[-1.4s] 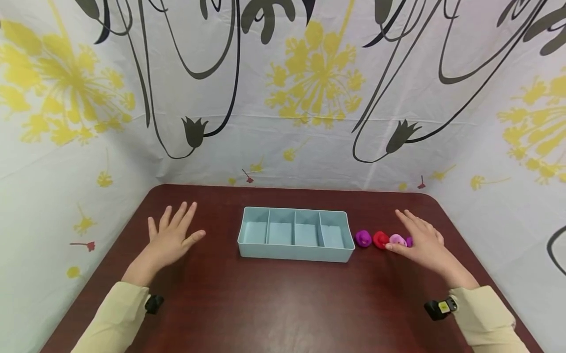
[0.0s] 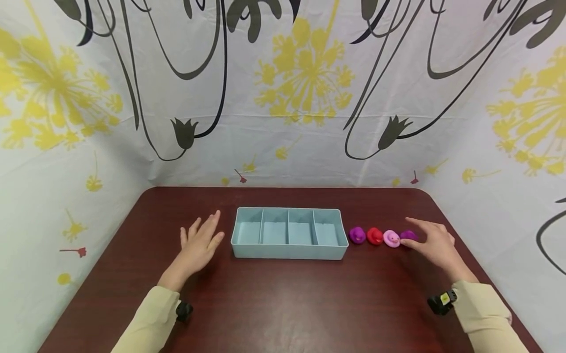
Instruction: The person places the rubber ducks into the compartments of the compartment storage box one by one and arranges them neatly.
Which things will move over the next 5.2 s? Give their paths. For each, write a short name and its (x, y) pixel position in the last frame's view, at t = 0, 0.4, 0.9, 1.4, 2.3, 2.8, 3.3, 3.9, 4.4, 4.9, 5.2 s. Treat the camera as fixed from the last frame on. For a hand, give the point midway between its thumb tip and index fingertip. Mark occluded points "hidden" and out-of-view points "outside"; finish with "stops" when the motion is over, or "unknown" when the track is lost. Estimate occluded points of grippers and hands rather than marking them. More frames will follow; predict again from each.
purple rubber duck: (408, 236) (408, 236) (408, 239) (408, 239) (410, 231) (404, 228) (393, 223) (377, 221) (365, 218) (352, 218) (344, 217)
left hand: (226, 221) (232, 226) (239, 229) (241, 231) unknown
right hand: (409, 229) (413, 235) (413, 238) (413, 239) (416, 231) (410, 228) (400, 223) (383, 220) (371, 219) (359, 218) (350, 217)

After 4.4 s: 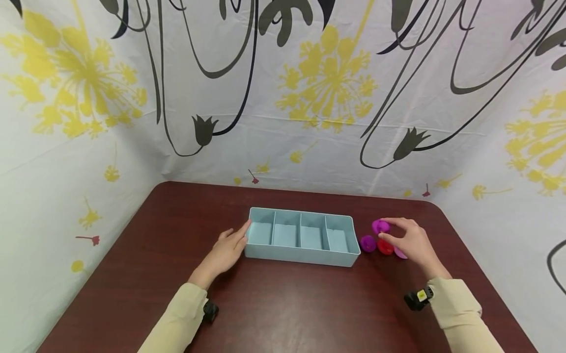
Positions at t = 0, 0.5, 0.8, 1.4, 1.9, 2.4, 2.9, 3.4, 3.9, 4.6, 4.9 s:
purple rubber duck: (380, 227) (367, 225) (359, 224) (344, 224) (333, 221) (321, 219) (309, 219) (294, 220) (274, 219) (260, 229) (259, 230)
right hand: (385, 227) (373, 226) (364, 225) (349, 223) (338, 222) (325, 220) (314, 220) (297, 220) (278, 221) (263, 229) (262, 231)

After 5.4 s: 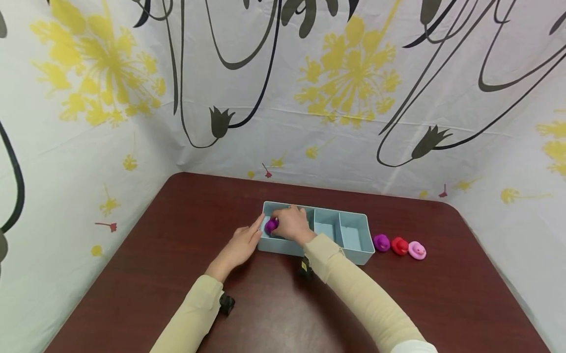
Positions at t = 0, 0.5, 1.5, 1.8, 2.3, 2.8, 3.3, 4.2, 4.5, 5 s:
right hand: (276, 227) (277, 222) (311, 212) (322, 212) (336, 213) (346, 214) (360, 215) (397, 227) (410, 233) (429, 244)

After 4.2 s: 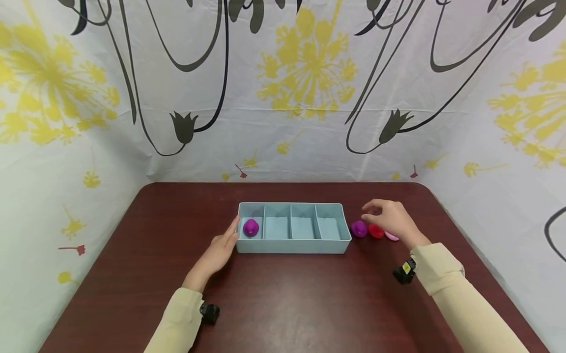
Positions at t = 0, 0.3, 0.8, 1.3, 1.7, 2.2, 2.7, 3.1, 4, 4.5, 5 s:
pink rubber duck: (392, 235) (392, 235) (392, 235) (393, 231) (394, 231) (396, 230) (395, 224) (391, 221) (372, 219) (361, 216) (351, 216)
right hand: (368, 214) (381, 218) (401, 227) (401, 231) (398, 231) (401, 230) (400, 224) (396, 221) (379, 218) (369, 217) (357, 214)

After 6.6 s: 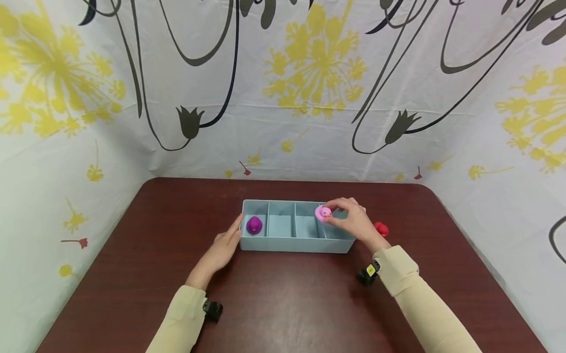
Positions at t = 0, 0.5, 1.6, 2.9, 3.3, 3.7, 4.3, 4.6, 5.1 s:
pink rubber duck: (323, 213) (310, 212) (280, 220) (278, 225) stops
right hand: (328, 214) (315, 214) (284, 221) (284, 224) (284, 223) (284, 221) (292, 214) (296, 213) (308, 208)

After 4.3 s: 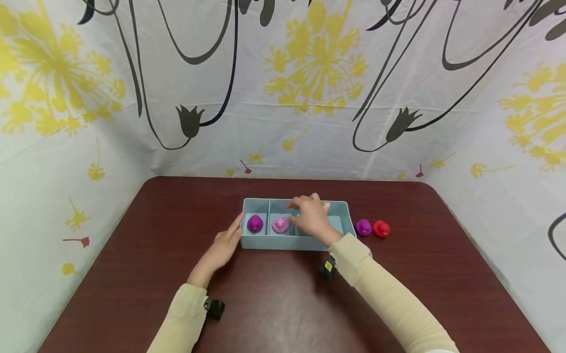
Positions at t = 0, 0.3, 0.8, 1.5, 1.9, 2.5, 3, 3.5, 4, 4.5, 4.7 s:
right hand: (292, 213) (296, 212) (308, 207) (333, 206) (351, 208) (380, 216) (390, 226) (389, 229) (389, 227) (390, 223) (389, 221)

